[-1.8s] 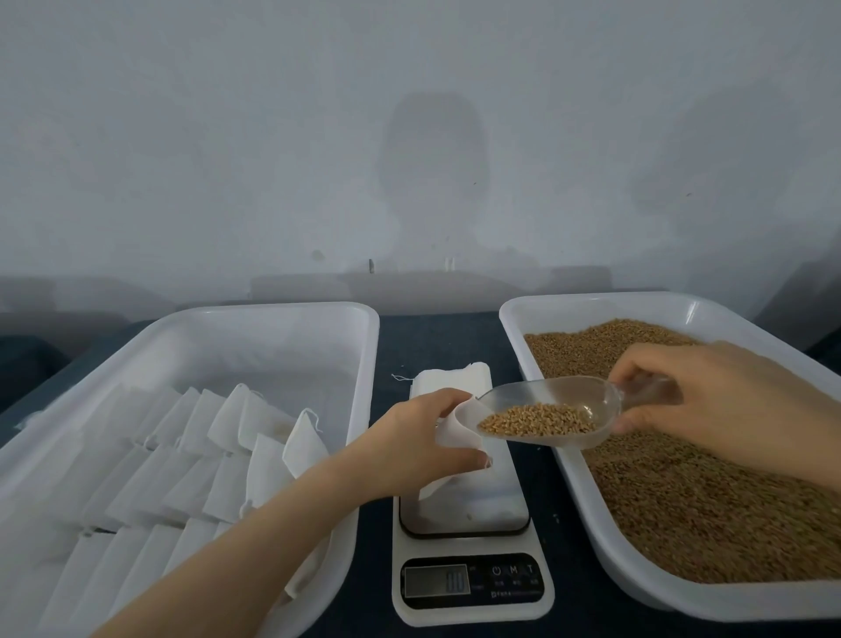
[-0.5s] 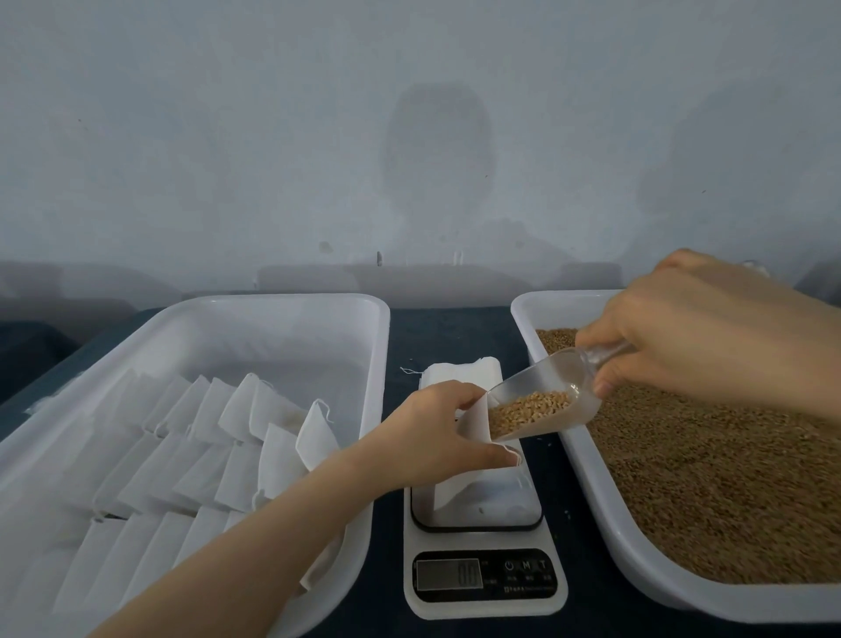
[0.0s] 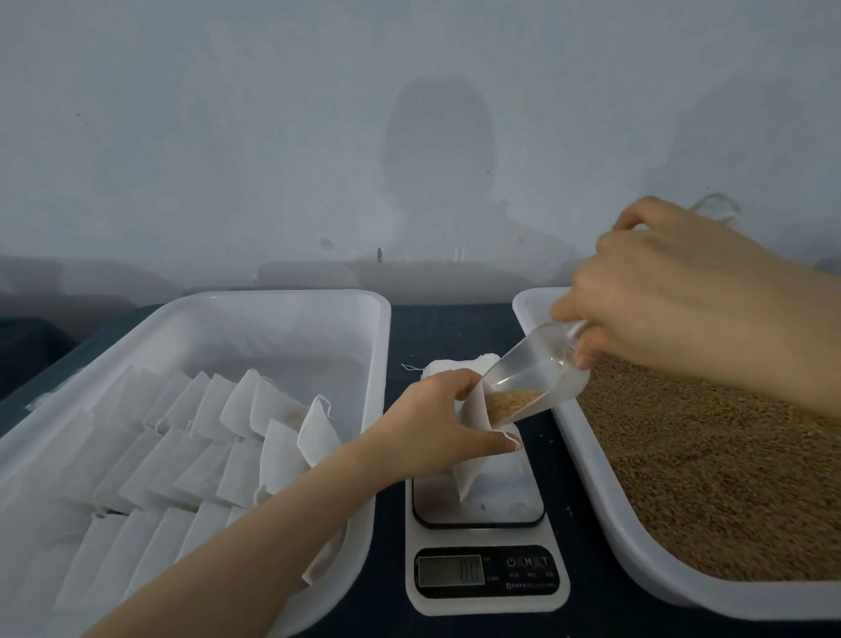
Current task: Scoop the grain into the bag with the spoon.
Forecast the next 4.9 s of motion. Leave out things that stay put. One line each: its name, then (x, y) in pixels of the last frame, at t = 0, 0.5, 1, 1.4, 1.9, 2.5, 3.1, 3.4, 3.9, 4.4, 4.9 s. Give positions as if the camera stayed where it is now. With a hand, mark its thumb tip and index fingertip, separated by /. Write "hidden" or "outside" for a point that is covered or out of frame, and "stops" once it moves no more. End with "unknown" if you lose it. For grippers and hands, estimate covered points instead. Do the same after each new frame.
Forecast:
clear plastic scoop: (559, 358) (535, 350) (536, 352) (536, 353) (612, 282) (681, 348) (613, 356) (619, 355) (628, 364) (616, 360) (593, 330)
left hand: (520, 436)/(496, 395) (509, 426)/(479, 390) (506, 424)/(477, 392) stops
right hand: (550, 361)/(588, 335) (599, 296)/(583, 328) (582, 312)/(585, 318) (586, 314)/(589, 322) (658, 294)/(690, 277) (712, 386)/(721, 342) (624, 367)/(639, 351) (632, 360)/(647, 353) (634, 378)/(657, 377) (625, 368)/(639, 363) (611, 334)/(602, 308)

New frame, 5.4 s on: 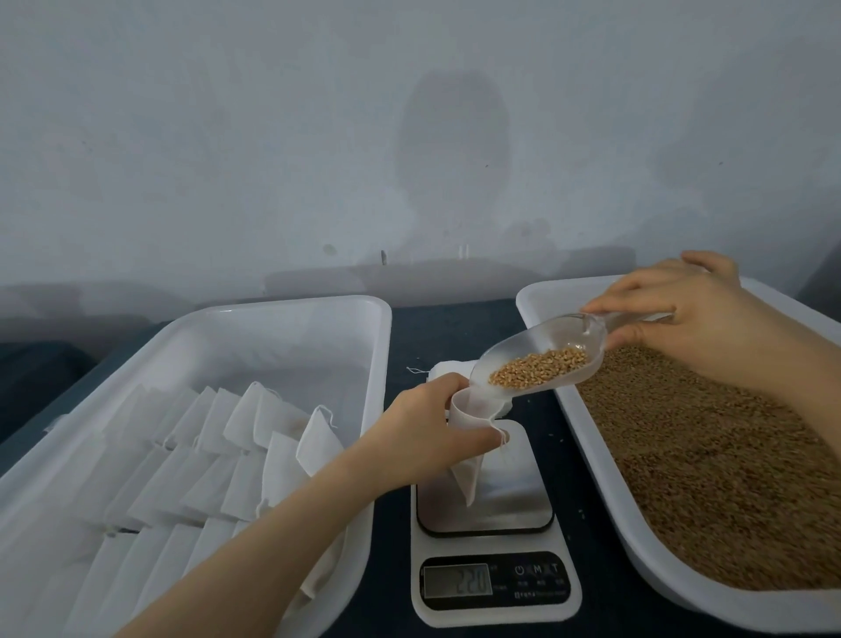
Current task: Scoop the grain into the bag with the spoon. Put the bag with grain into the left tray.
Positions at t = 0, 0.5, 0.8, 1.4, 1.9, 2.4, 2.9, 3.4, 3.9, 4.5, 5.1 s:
clear plastic scoop: (578, 345) (575, 345) (573, 348) (571, 344) (569, 344) (571, 354) (599, 350) (639, 396) (650, 407) stops
left hand: (505, 429)/(483, 387) (505, 422)/(486, 385) (507, 421)/(486, 385) (507, 422)/(488, 383) (509, 421)/(488, 383) (508, 423)/(488, 387) (506, 418)/(485, 389) (473, 417)/(482, 373) (471, 366)/(477, 356) (446, 343)/(476, 367) (459, 415)/(443, 416)
right hand: (605, 338)/(581, 311) (588, 333)/(565, 307) (584, 332)/(558, 310) (579, 326)/(550, 303) (577, 322)/(548, 302) (580, 342)/(556, 320) (622, 351)/(613, 335) (647, 393)/(675, 402) (466, 421)/(460, 368) (467, 413)/(478, 422) (506, 405)/(489, 368)

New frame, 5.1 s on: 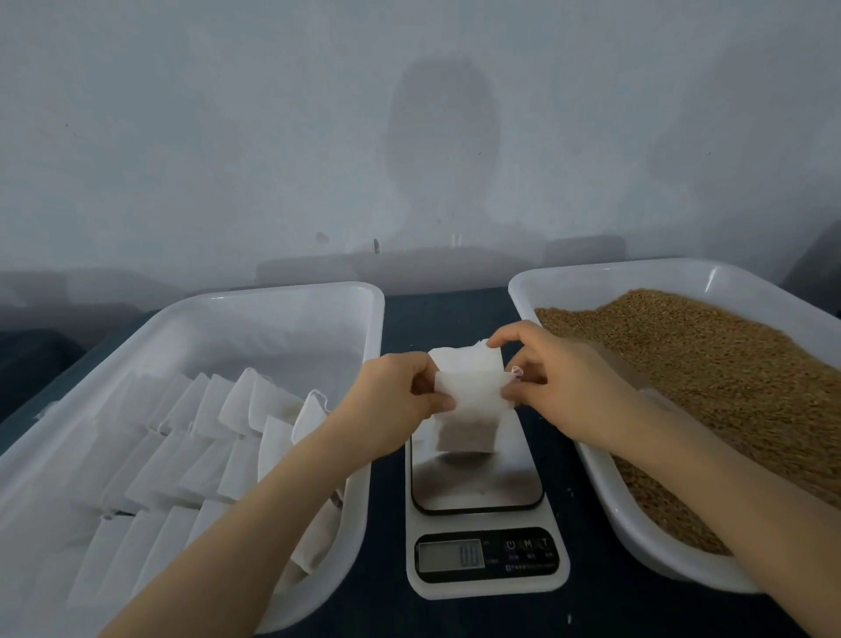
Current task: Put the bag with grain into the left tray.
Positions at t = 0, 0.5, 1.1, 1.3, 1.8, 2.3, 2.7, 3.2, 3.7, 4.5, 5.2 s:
white drawstring bag: (469, 410) (465, 414) (466, 414) (478, 402) (538, 358) (640, 364) (658, 360) (634, 356) (627, 352) (610, 344) (457, 428)
left hand: (453, 398)/(437, 398) (461, 412)/(452, 388) (461, 415)/(455, 391) (462, 397)/(448, 394) (536, 385)/(526, 379) (577, 398)/(534, 381) (588, 393)/(547, 378) (572, 387)/(549, 385) (592, 371)/(567, 382) (529, 320)/(533, 325) (438, 391)/(439, 398)
right hand: (499, 387)/(482, 351) (489, 394)/(473, 353) (490, 394)/(475, 355) (493, 377)/(489, 340) (555, 372)/(541, 349) (566, 414)/(538, 405) (569, 407)/(544, 386) (574, 405)/(547, 392) (594, 382)/(562, 376) (606, 322)/(591, 332) (492, 387)/(491, 392)

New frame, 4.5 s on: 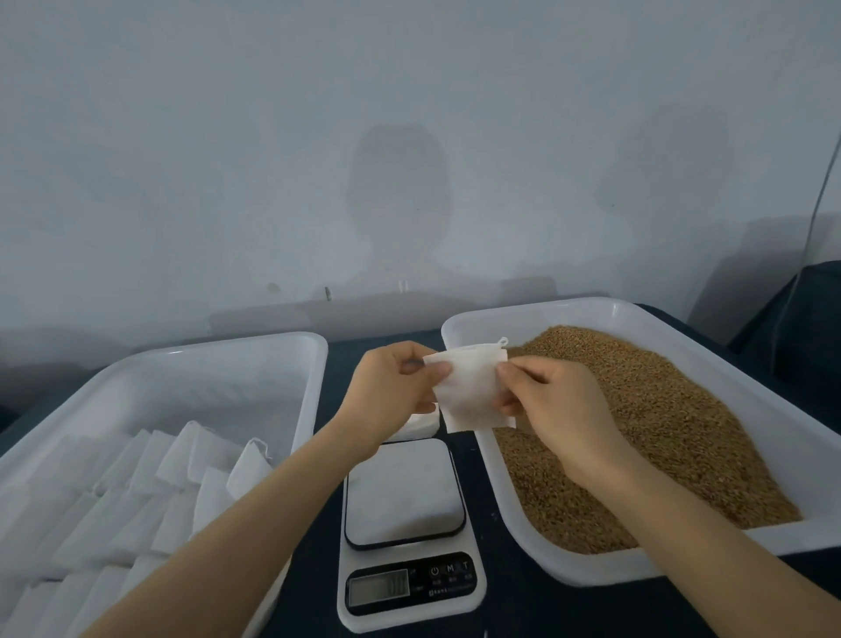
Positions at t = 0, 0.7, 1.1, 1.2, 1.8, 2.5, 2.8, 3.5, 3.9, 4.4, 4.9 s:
white drawstring bag: (472, 387) (367, 463) (380, 462) (380, 462) (380, 463) (372, 468) (375, 473) (233, 401) (228, 457) stops
white drawstring bag: (393, 408) (393, 408) (393, 408) (393, 408) (393, 408) (393, 408) (393, 408) (393, 408) (393, 408) (416, 398) (409, 402)
left hand: (441, 364)/(444, 368) (366, 432)/(366, 439) (372, 444)/(373, 434) (372, 444)/(373, 433) (371, 447)/(370, 434) (384, 460)/(370, 453) (392, 454)/(360, 466) (230, 392)/(229, 408) (241, 444)/(219, 443) (395, 413)/(391, 404) (390, 377)/(384, 377)
right hand: (501, 363)/(487, 372) (414, 426)/(413, 430) (426, 432)/(418, 426) (426, 432)/(418, 424) (427, 431)/(418, 427) (403, 443)/(402, 434) (406, 428)/(407, 436) (435, 394)/(421, 388) (442, 395)/(424, 389) (433, 417)/(414, 423) (432, 415)/(411, 419)

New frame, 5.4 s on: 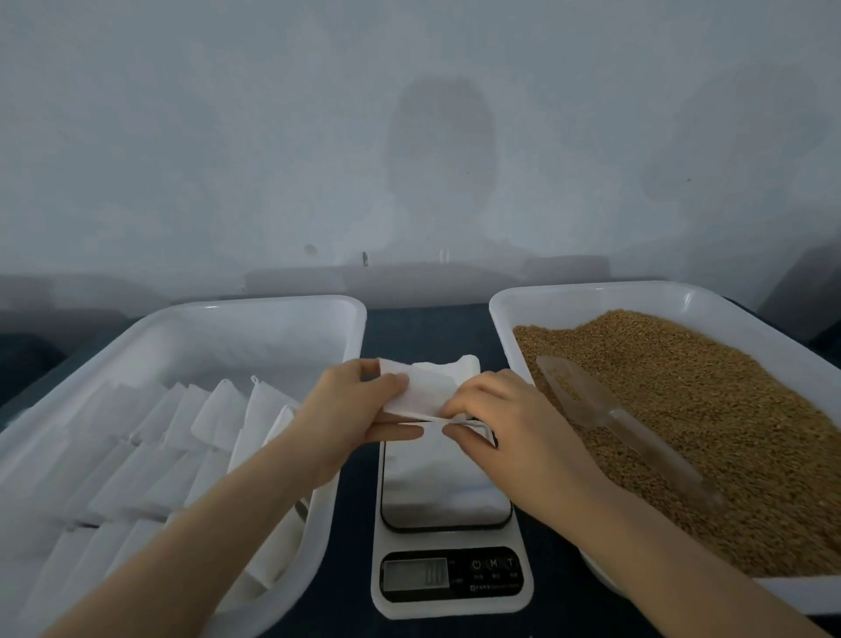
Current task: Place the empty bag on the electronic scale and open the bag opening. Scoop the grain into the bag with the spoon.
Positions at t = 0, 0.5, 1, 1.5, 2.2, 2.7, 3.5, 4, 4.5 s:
clear plastic scoop: (614, 414) (614, 414) (614, 414) (614, 414) (614, 414) (614, 414) (614, 414) (600, 404) (579, 392)
white drawstring bag: (427, 392) (429, 409) (437, 424) (449, 416) (465, 422) (459, 413) (451, 445) stops
left hand: (405, 378)/(401, 375) (416, 354)/(415, 384) (435, 404)/(437, 414) (440, 414)/(437, 427) (459, 446)/(454, 449) (484, 471)/(472, 366) (473, 445)/(465, 398) (473, 453)/(464, 394) (468, 456)/(465, 398)
right hand: (440, 429)/(435, 410) (463, 404)/(463, 400) (437, 412)/(450, 418) (469, 403)/(447, 394) (468, 411)/(474, 435) (455, 403)/(462, 432) (581, 361)/(591, 374) (605, 408)/(629, 415) (583, 405)/(599, 410)

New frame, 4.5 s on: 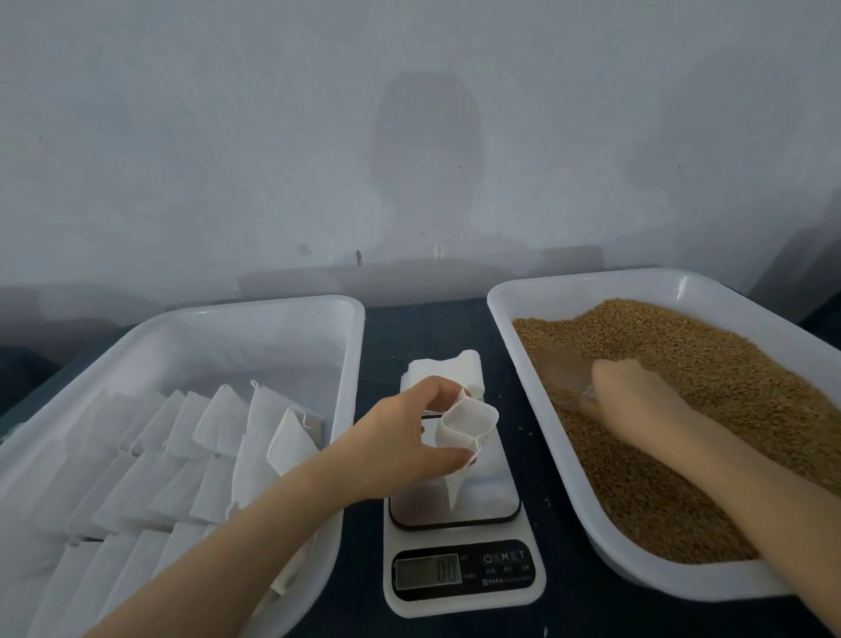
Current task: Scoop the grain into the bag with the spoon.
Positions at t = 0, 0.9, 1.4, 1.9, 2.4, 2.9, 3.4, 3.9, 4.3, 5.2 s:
clear plastic scoop: (581, 381) (629, 354) (553, 372) (551, 374) (518, 374) (478, 368) (537, 315) (663, 390) (626, 418) (649, 415)
white drawstring bag: (461, 445) (453, 430) (450, 433) (451, 435) (451, 431) (446, 432) stops
left hand: (474, 450)/(469, 392) (472, 433)/(460, 379) (473, 430)/(463, 378) (481, 433)/(462, 375) (488, 443)/(472, 378) (476, 433)/(457, 376) (463, 424)/(446, 383) (469, 428)/(448, 385) stops
right hand: (585, 394)/(602, 399) (648, 380)/(639, 350) (599, 379)/(566, 345) (565, 363)/(544, 326) (520, 353)/(523, 341) (523, 318)/(529, 334) (600, 322)/(613, 295) (708, 420)/(692, 379) (651, 434)/(648, 421) (663, 439)/(671, 423)

